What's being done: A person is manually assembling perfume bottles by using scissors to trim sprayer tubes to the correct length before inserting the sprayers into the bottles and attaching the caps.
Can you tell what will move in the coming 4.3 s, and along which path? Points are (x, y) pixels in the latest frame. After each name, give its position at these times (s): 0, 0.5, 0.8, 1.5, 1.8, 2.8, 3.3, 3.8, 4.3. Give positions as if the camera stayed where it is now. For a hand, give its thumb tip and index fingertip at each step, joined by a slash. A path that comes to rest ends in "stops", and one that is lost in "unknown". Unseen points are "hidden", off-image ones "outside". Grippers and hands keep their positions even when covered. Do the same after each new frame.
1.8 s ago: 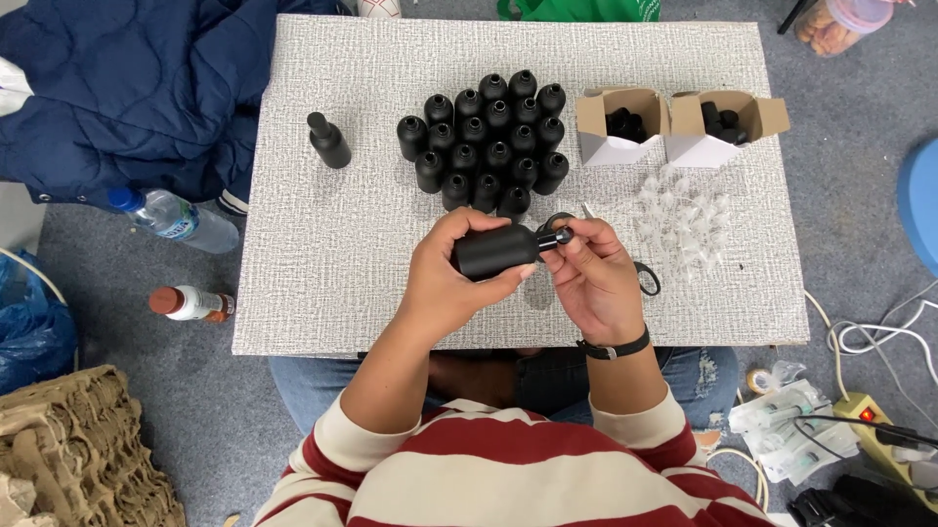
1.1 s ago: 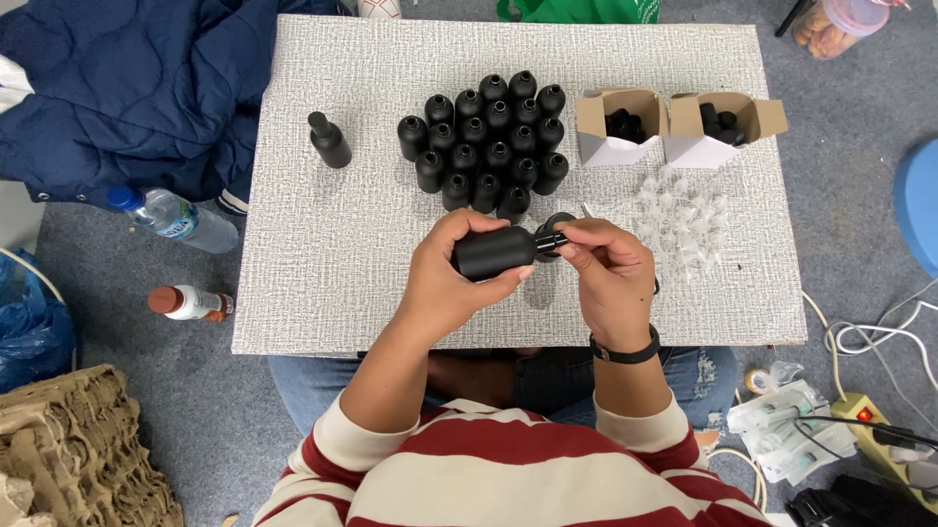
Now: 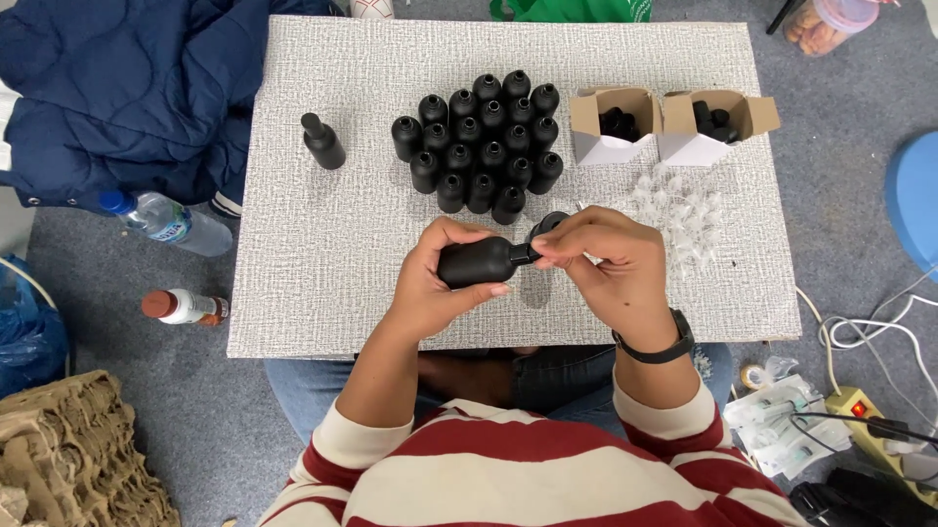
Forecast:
black perfume bottle with sprayer: (478, 262) (501, 266) (504, 266) (504, 276) (499, 276) (506, 254) (510, 253) (517, 260) (522, 270)
left hand: (505, 288)/(481, 242) (508, 265)/(500, 251) (516, 269)/(502, 247) (511, 274)/(497, 261) (505, 273)/(492, 260) (491, 253)/(499, 230) (513, 277)/(512, 223) (501, 265)/(526, 242) (494, 263)/(537, 263)
right hand: (539, 247)/(535, 252) (538, 215)/(527, 204) (548, 221)/(531, 208) (554, 200)/(520, 226) (544, 202)/(514, 228) (523, 239)/(504, 209) (510, 262)/(518, 226) (541, 261)/(535, 219) (543, 272)/(532, 226)

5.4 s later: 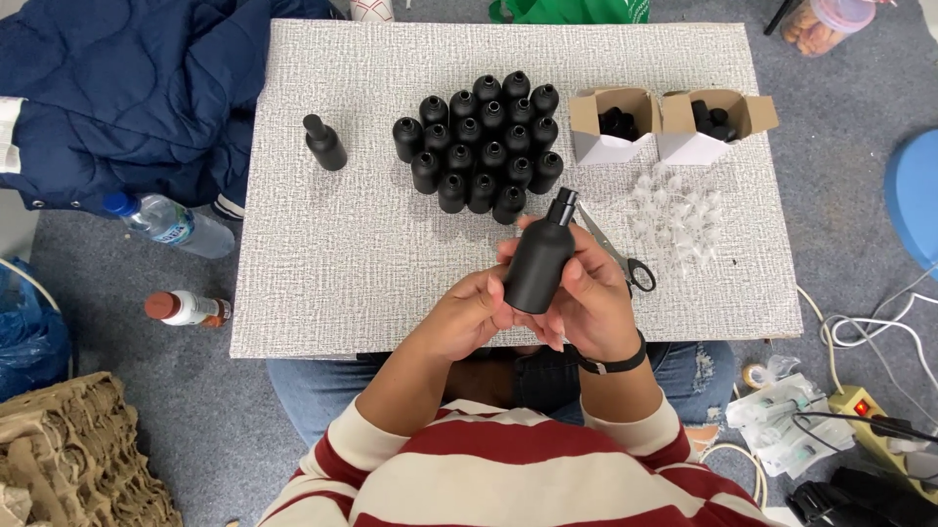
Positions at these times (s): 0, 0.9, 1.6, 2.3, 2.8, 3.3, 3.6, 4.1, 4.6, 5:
black perfume bottle with sprayer: (539, 263) (541, 273) (539, 267) (537, 275) (538, 272) (529, 285) (528, 280) (518, 269) (520, 255) (511, 253)
left hand: (504, 281)/(549, 295) (539, 237)/(544, 222) (537, 227)/(537, 205) (532, 224)/(539, 204) (538, 235)/(543, 207) (536, 223)/(551, 210) (532, 226)/(541, 209) (516, 200)/(533, 194) (511, 205)/(535, 192) (505, 216)/(534, 202)
right hand: (577, 263)/(534, 227) (542, 286)/(558, 237) (559, 272)/(526, 239) (574, 266)/(523, 245) (558, 287)/(533, 234) (544, 300)/(546, 253) (534, 309)/(534, 253) (532, 284)/(535, 231) (525, 272)/(545, 224) (525, 262)/(538, 226)

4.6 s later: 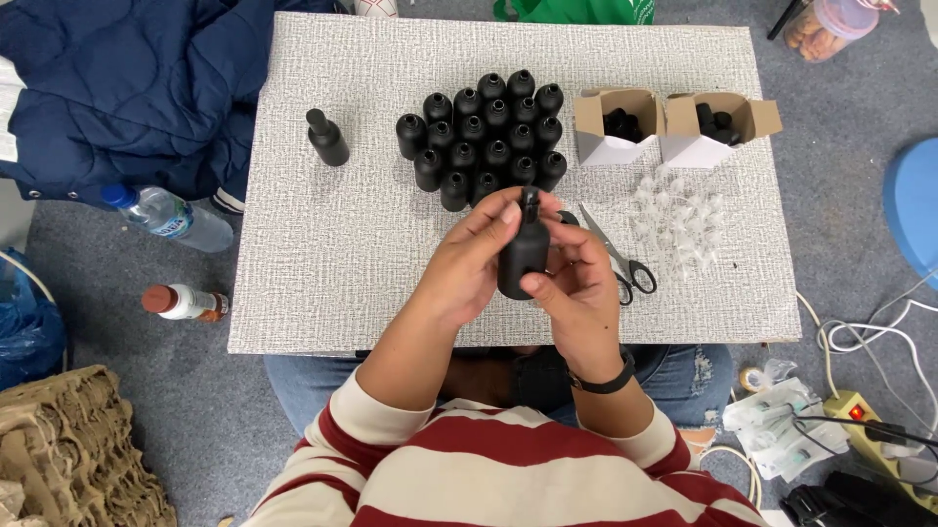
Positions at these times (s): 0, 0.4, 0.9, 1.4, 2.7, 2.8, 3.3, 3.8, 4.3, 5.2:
black perfume bottle with sprayer: (523, 256) (514, 254) (477, 259) (478, 258) (477, 257) (476, 257) (485, 255) (482, 259) (481, 270) (453, 318)
black bottle cap: hidden hidden hidden hidden (707, 106) (664, 123) (530, 227) (551, 235) (544, 265) (515, 336)
left hand: (516, 206)/(540, 193) (509, 217)/(539, 203) (481, 265)/(489, 242) (500, 266)/(492, 239) (499, 262)/(489, 237) (501, 266)/(487, 237) (499, 266)/(492, 225) (507, 280)/(506, 229) (503, 290)/(514, 254) (472, 322)/(475, 305)
right hand: (528, 273)/(549, 225) (528, 263)/(541, 227) (527, 272)/(528, 245) (759, 123)/(762, 115) (686, 120)/(703, 124) (655, 136)/(677, 135) (535, 234)/(518, 217) (552, 238)/(549, 213) (544, 269)/(532, 246) (529, 334)/(507, 334)

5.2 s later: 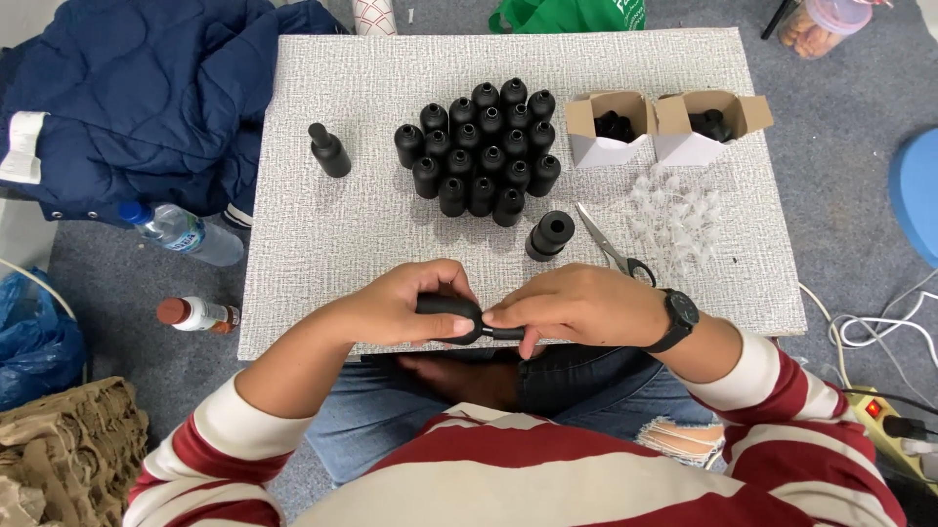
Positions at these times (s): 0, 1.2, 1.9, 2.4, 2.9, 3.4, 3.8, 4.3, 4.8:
black perfume bottle with sprayer: (448, 316) (462, 311) (481, 267) (555, 260) (550, 265) (528, 283) (531, 266) (550, 263) (556, 255)
black bottle cap: (507, 331) (512, 320) (528, 250) (578, 205) (575, 212) (544, 233) (516, 212) (503, 227) (497, 243)
left hand: (467, 319)/(470, 303) (483, 331)/(475, 304) (500, 280)/(500, 244) (540, 251)/(551, 216) (565, 274)/(560, 211) (529, 281)/(528, 231) (523, 273)/(519, 214) (520, 265)/(507, 223) (510, 260)/(504, 236)
right hand: (521, 328)/(499, 329) (520, 321)/(526, 327) (542, 265)/(533, 222) (515, 296)/(599, 177) (507, 280)/(599, 195) (490, 304)/(573, 221) (513, 302)/(535, 241) (538, 296)/(563, 235) (586, 280)/(591, 218)

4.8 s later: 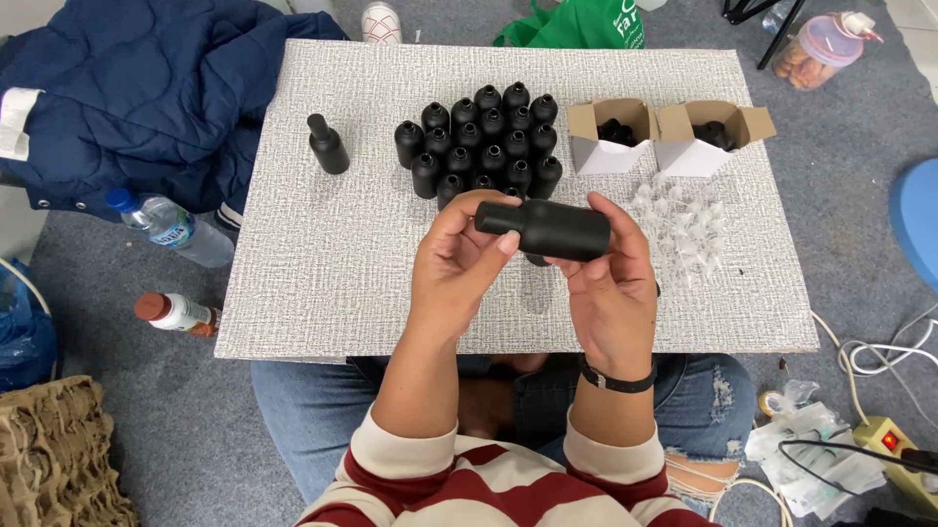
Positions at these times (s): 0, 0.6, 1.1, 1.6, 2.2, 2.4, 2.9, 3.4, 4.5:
left hand: (511, 234)/(505, 207) (517, 244)/(509, 211) (518, 240)/(513, 206) (520, 239)/(510, 198) (515, 239)/(505, 200) (515, 238)/(506, 198) (512, 239)/(496, 195) (508, 238)/(489, 200) (503, 236)/(486, 203)
right hand: (593, 259)/(598, 198) (602, 257)/(628, 205) (600, 253)/(624, 201) (596, 255)/(624, 202) (596, 249)/(618, 199) (595, 256)/(621, 199) (598, 258)/(617, 203) (595, 254)/(613, 202) (586, 262)/(607, 207)

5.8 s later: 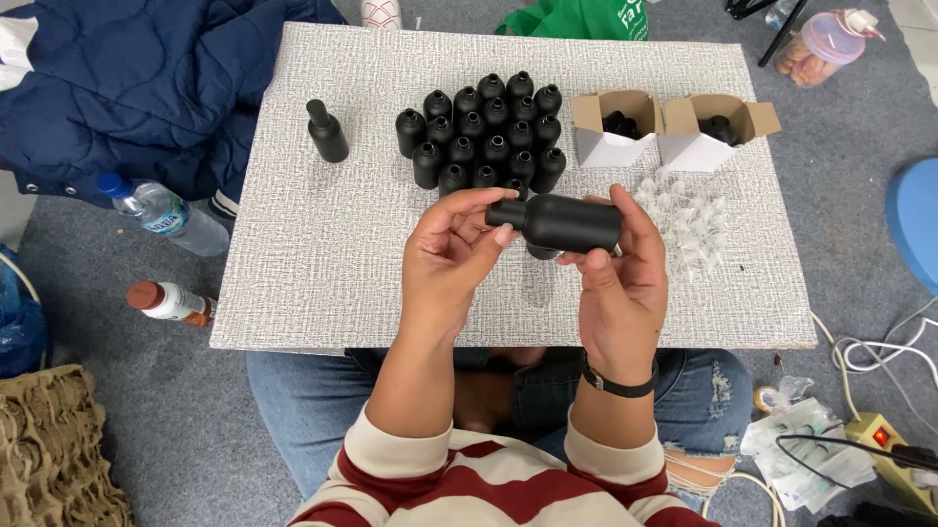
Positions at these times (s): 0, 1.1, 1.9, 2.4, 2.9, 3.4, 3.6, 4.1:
left hand: (510, 230)/(496, 192) (507, 231)/(491, 185) (506, 235)/(488, 188) (507, 232)/(488, 185) (506, 235)/(489, 188) (504, 228)/(487, 183) (495, 224)/(482, 180) (529, 252)/(503, 182)
right hand: (598, 249)/(620, 192) (593, 254)/(611, 198) (596, 258)/(616, 201) (598, 252)/(616, 197) (597, 252)/(610, 198) (586, 257)/(612, 198) (576, 259)/(618, 201) (563, 263)/(615, 208)

